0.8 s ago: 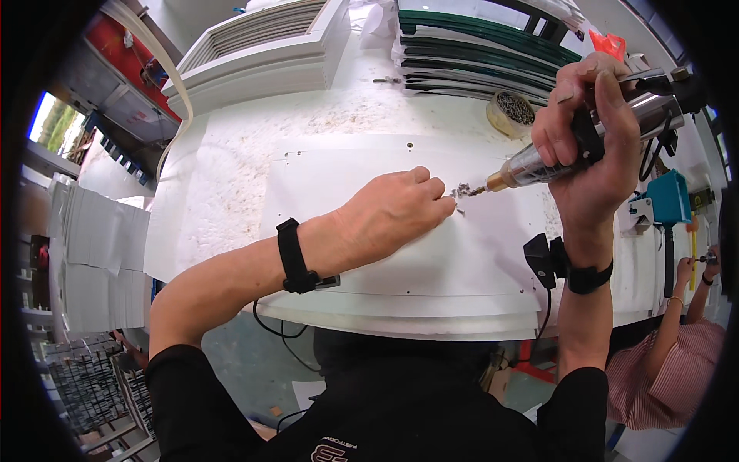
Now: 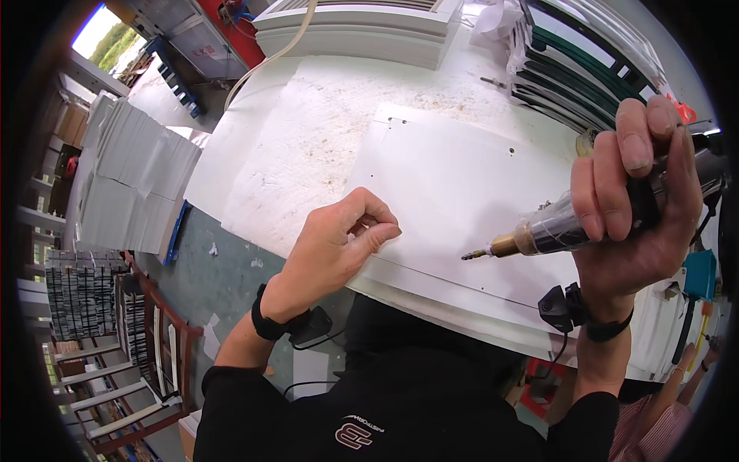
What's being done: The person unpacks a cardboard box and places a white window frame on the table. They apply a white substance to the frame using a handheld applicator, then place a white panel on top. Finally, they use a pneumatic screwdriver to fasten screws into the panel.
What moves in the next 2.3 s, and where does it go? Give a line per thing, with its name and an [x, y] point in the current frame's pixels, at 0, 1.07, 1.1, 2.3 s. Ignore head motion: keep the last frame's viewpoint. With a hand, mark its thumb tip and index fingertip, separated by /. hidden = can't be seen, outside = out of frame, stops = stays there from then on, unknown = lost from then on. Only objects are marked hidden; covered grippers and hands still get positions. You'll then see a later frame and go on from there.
pneumatic screwdriver: [600, 210] [440, 148] [436, 146] [295, 125]
left hand: [391, 228]/[386, 224] [358, 237]/[352, 222] [357, 237]/[352, 222] [346, 246]/[347, 224]
right hand: [686, 141]/[653, 126] [533, 22]/[451, 22] [528, 18]/[444, 19] [242, 115]/[269, 129]

